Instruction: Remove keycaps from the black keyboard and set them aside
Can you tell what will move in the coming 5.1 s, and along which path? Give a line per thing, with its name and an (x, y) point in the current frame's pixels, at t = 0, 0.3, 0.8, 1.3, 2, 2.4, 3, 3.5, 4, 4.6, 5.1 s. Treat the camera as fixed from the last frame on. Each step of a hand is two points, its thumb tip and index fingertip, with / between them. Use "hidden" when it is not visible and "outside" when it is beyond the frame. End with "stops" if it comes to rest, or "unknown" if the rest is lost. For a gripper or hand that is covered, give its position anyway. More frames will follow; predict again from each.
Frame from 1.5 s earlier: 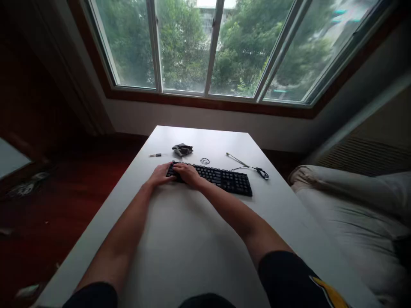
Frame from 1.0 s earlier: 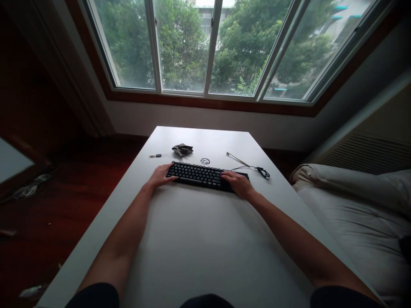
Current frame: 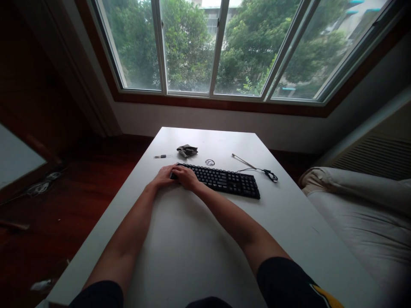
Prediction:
purple cleaning gel: (202, 177) (187, 178) (233, 182) (252, 183) (246, 184) (249, 184) (243, 188) (258, 190) (246, 190) (238, 185) (232, 185)
right hand: (176, 176)/(170, 173) (193, 181)/(185, 179) (243, 187)/(232, 185) (260, 188)/(251, 181) (257, 189)/(246, 183) (260, 190)/(249, 186) (252, 192)/(243, 193) (266, 191)/(258, 189) (247, 191)/(242, 189) (242, 189)/(235, 184) (238, 189)/(229, 184)

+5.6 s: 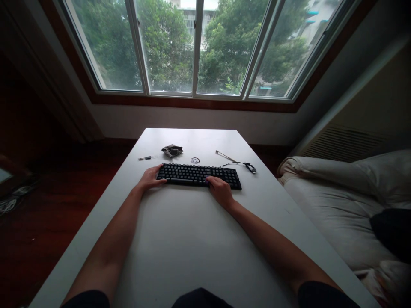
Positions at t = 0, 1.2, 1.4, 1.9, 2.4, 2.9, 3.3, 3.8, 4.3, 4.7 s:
black keyboard: (198, 175) (195, 174) (193, 173) (197, 174) (197, 174) (195, 174) (199, 176) (202, 182) stops
purple cleaning gel: (208, 181) (177, 176) (172, 176) (213, 174) (233, 164) (230, 154) stops
left hand: (166, 180)/(163, 165) (163, 182)/(164, 165) (165, 182)/(163, 164) (165, 182)/(163, 165) (165, 181)/(163, 165) (164, 176)/(163, 165) (163, 173)/(163, 167) (161, 170)/(162, 173) stops
right hand: (211, 184)/(204, 179) (163, 180)/(159, 180) (174, 179)/(170, 180) (218, 177)/(210, 177) (236, 162)/(236, 164) (238, 159)/(237, 158) (235, 163)/(232, 165) (236, 164)/(233, 165) (243, 164)/(243, 162) (246, 168)/(247, 167)

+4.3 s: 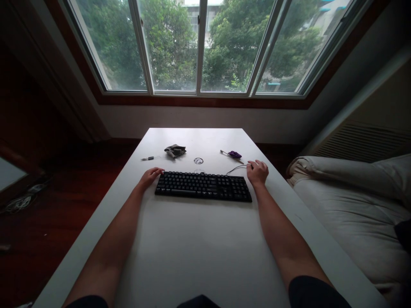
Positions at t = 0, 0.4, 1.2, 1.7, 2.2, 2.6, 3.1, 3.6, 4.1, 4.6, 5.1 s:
wire keycap puller: (148, 158) (148, 158) (148, 158) (148, 158) (150, 158) (151, 160) (161, 167) (167, 168) (167, 168) (174, 169) (184, 162)
bundled black keyboard cable: (258, 169) (259, 172) hidden hidden hidden hidden hidden (268, 200) stops
left hand: (161, 170)/(163, 175) (162, 171)/(164, 175) (161, 171)/(163, 173) (158, 168)/(159, 171) (151, 163)/(149, 157) (154, 164)/(153, 158) (162, 170)/(162, 167) (166, 171)/(169, 169) (168, 171)/(168, 166) (172, 173)/(173, 163) (171, 177)/(173, 171)
right hand: (249, 165)/(249, 163) (253, 170)/(253, 169) (240, 170)/(241, 175) (232, 171)/(230, 174) (233, 171)/(231, 177) (234, 171)/(234, 177) (238, 172)/(239, 176) (239, 172)/(240, 175) (180, 173)/(173, 166) (177, 176)/(172, 167) (183, 164)/(180, 164)

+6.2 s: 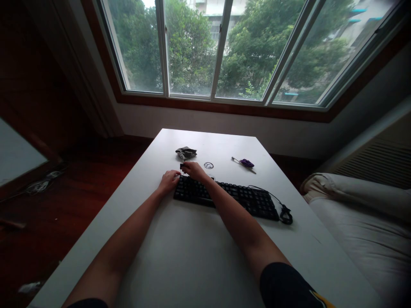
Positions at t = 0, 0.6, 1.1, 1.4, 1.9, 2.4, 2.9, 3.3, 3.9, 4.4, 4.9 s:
right hand: (183, 169)/(183, 171) (184, 172)/(182, 172) (182, 175)/(181, 174) (185, 172)/(184, 174) (182, 174)/(183, 174) (185, 170)/(185, 172) (192, 166)/(191, 169) stops

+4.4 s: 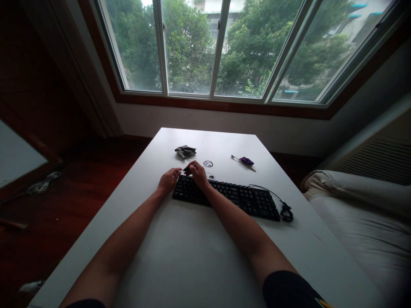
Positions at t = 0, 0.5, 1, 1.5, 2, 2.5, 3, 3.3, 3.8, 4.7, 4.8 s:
black keycap: (179, 172) (179, 173) (175, 171) (174, 164) stops
left hand: (179, 173)/(183, 170) (179, 174)/(182, 171) (177, 172)/(178, 168) (175, 166)/(176, 164) (176, 163)/(177, 159) (179, 171)/(182, 171) (185, 178)/(186, 176) stops
right hand: (191, 165)/(189, 167) (192, 165)/(190, 166) (191, 164)/(190, 167) (191, 164)/(191, 167) (191, 164)/(190, 167) (193, 162)/(194, 160) (195, 163)/(192, 160) (193, 164)/(191, 163) (194, 163)/(191, 162) (192, 169)/(190, 168) (191, 168)/(188, 166)

